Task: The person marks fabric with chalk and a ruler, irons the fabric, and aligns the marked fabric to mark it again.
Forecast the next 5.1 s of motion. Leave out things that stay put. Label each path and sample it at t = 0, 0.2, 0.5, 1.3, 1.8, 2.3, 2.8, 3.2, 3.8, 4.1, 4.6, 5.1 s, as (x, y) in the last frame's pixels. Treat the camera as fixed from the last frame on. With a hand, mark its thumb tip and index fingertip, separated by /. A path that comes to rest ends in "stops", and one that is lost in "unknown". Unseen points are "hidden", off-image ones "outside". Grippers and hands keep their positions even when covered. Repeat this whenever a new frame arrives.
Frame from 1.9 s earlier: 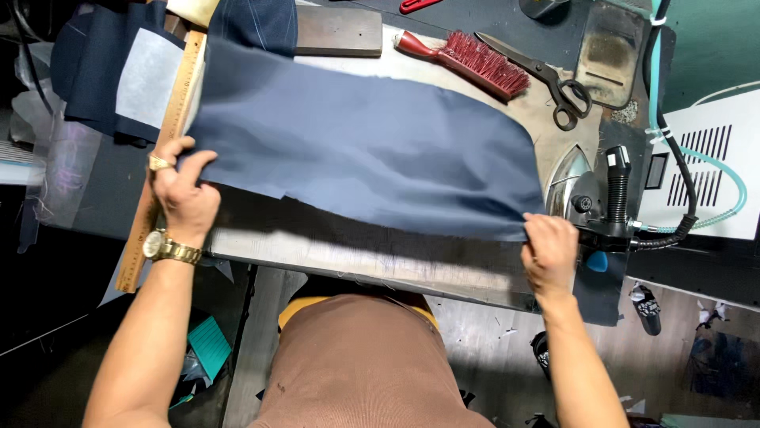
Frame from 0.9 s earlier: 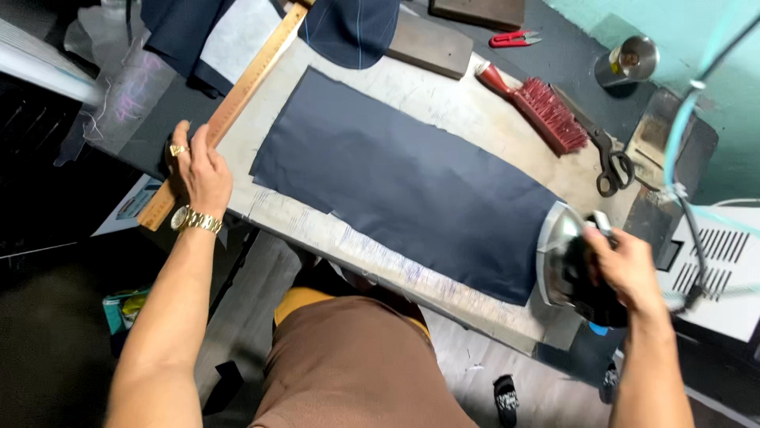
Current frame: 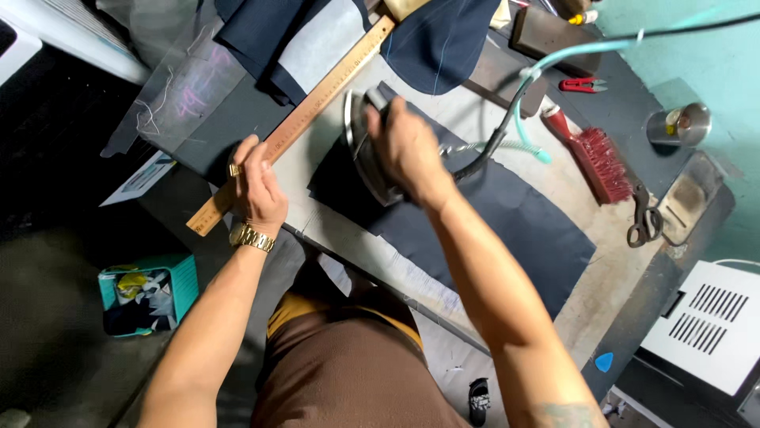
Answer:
steam iron: (380, 149) (338, 188) (360, 169) (509, 195) (401, 223) (431, 133) (570, 225) (535, 227) (504, 257) (594, 245) (564, 326) (632, 282)
wooden ruler: (292, 125) (285, 120) (306, 124) (356, 132) (339, 126) (336, 127) (362, 127) (355, 141) (362, 135) (354, 134) (303, 113) (180, 201)
left hand: (260, 163)/(267, 142) (252, 168)/(254, 144) (261, 166)/(261, 145) (272, 163)/(274, 144) (271, 162)/(275, 145) (276, 166)/(278, 151) (284, 162)/(284, 151) (291, 162)/(290, 151) (301, 165)/(298, 155) (298, 167)/(295, 157) (258, 151)/(249, 155) (221, 139)/(208, 149)
right hand: (366, 112)/(390, 117) (309, 187)/(334, 180) (336, 146)/(367, 138) (498, 178)/(515, 182) (370, 239)/(386, 219) (423, 95)/(444, 109) (576, 205)/(585, 221) (518, 222)/(533, 215) (464, 256)/(488, 262) (601, 220)/(609, 237) (524, 345)/(542, 334) (640, 257)/(643, 271)

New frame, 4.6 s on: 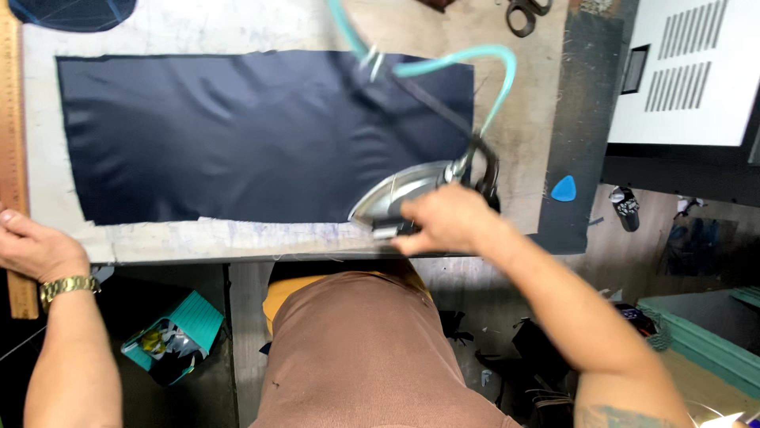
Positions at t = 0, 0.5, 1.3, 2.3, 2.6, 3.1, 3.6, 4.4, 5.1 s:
plain navy lining fabric: (267, 137) (267, 137) (267, 137) (267, 137) (267, 137) (267, 137) (267, 137) (271, 135) (297, 152)
steam iron: (413, 202) (471, 96) (382, 176) (475, 98) (522, 102) (614, 38) outside outside outside
gray rectangular pressing block: outside outside outside (321, 73) (433, 114) (371, 94) outside outside outside
wooden ruler: (12, 149) (22, 292) (12, 160) stops
left hand: (3, 216)/(15, 221) (10, 216)/(24, 229) (111, 67)/(108, 46) (317, 100)/(301, 23) (431, 149)/(433, 100) (377, 117)/(380, 75) (267, 38)/outside (104, 120)/(87, 113) (104, 169)/(92, 154)
right hand: (395, 243)/(423, 217) (475, 56)/(503, 69) (363, 194)/(376, 171) (483, 63)/(507, 83) (530, 69)/(547, 89) outside/(647, 17) outside (450, 141)/(469, 128) (466, 190)/(493, 179)

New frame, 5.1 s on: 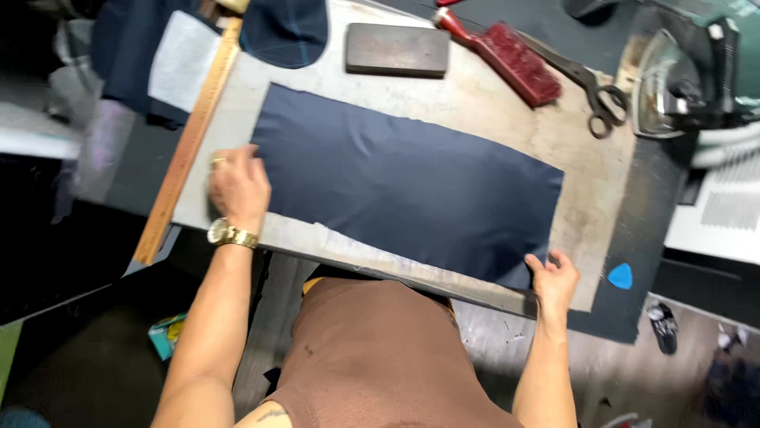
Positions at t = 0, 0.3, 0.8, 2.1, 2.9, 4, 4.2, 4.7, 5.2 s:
plain navy lining fabric: (404, 188) (404, 184) (520, 169) stops
chalk-marked navy sleeve piece with white patch: (285, 31) (285, 31) (288, 6) (506, 147) (456, 193) (396, 184) (396, 189) (399, 190) (393, 186)
left hand: (259, 165)/(257, 153) (266, 160)/(265, 145) (291, 65)/(292, 52) (272, 58)/(253, 51) (353, 121)/(358, 108) (279, 125)/(267, 126) (273, 133)/(264, 130) (276, 138)/(260, 144) (276, 138)/(262, 142)
right hand: (527, 258)/(553, 254) (524, 255)/(548, 251) (537, 233)/(543, 233) (663, 203)/(653, 186) (606, 253)/(597, 270) (526, 245)/(544, 244) (526, 247)/(545, 245) (527, 246)/(543, 243) (533, 244)/(544, 242)

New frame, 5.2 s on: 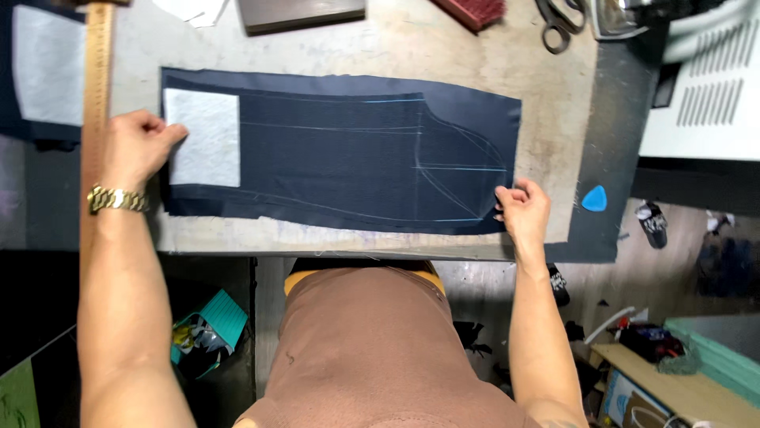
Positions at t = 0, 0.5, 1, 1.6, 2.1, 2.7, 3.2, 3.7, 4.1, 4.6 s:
chalk-marked navy sleeve piece with white patch: (338, 155) (331, 149) (358, 153) (356, 152) (327, 149) (334, 153) (349, 154) stops
wooden ruler: (95, 119) (95, 119) (95, 119) (95, 119) (95, 119) (95, 119) (92, 161) outside outside outside
blue triangular tailor's chalk: (595, 199) (595, 199) (595, 199) (595, 199) (595, 199) (595, 199) (595, 201) (470, 184) (267, 182) (193, 178)
left hand: (185, 132)/(170, 141) (184, 128)/(166, 138) (188, 136)/(175, 139) (186, 137)/(174, 144) (189, 132)/(171, 140) (176, 131)/(163, 133) (103, 172)/(83, 170) outside/(11, 95) (31, 164)/(33, 149) (24, 154)/(24, 140)
right hand: (497, 188)/(510, 182) (499, 184)/(512, 176) (500, 185)/(520, 177) (500, 184)/(517, 179) (500, 185)/(515, 178) (534, 186)/(547, 181) (582, 197)/(612, 197) (460, 174)/(466, 178) (261, 183)/(263, 182) (192, 181)/(192, 186)

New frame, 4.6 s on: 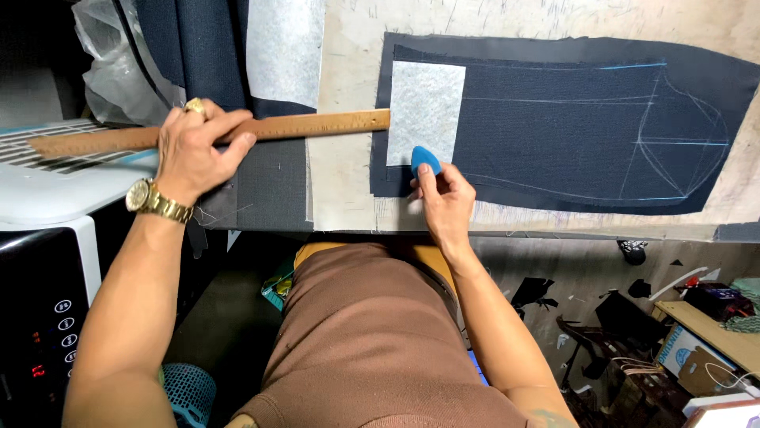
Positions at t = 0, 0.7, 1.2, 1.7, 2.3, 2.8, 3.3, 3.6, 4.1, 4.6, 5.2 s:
wooden ruler: (214, 133) (198, 55) (192, 53) (193, 52) (304, 112) (370, 130) stops
blue triangular tailor's chalk: (425, 162) (426, 96) (401, 78) (392, 67) (436, 133) (458, 146) (457, 142) (455, 135) (449, 126) (442, 99) (422, 67)
left hand: (250, 136)/(249, 120) (243, 59)/(238, 44) (240, 57)/(235, 48) (239, 54)/(232, 54) (295, 122)/(290, 106) (368, 147)/(363, 133) (367, 146)/(362, 134) (367, 145)/(363, 133) (368, 145)/(363, 133) (366, 144)/(364, 134) (366, 143)/(358, 138)
right hand: (423, 165)/(419, 169) (425, 101)/(423, 109) (402, 85)/(402, 85) (392, 73)/(396, 88) (436, 133)/(435, 137) (458, 147)/(456, 150) (458, 143)/(459, 141) (457, 137)/(460, 133) (451, 127)/(453, 125) (444, 99)/(444, 97) (421, 69)/(428, 60)

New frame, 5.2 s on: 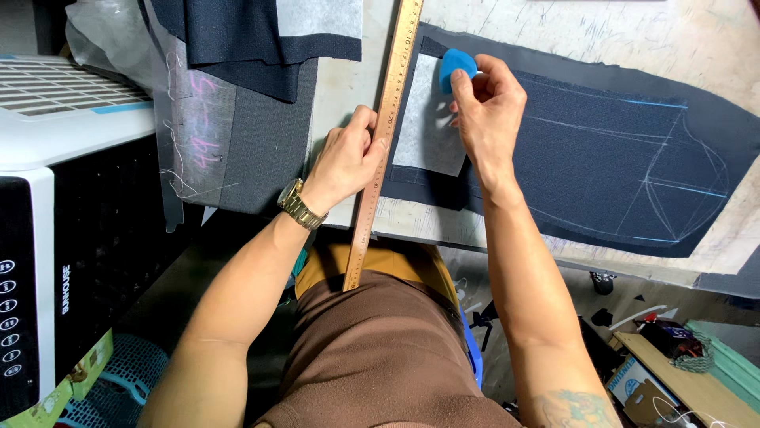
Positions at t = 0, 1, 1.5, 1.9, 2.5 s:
wooden ruler: (384, 128) (383, 127) (360, 121) (318, 103) (324, 105)
blue triangular tailor's chalk: (457, 69) (407, 125) (430, 240) (500, 252) outside
left hand: (381, 139)/(373, 132) (381, 137)/(374, 128) (363, 137)/(364, 117) (394, 137)/(398, 122) outside
right hand: (456, 71)/(464, 62) (403, 132)/(406, 125) (432, 248)/(437, 233) (504, 259)/(504, 248) (595, 222)/(591, 211)

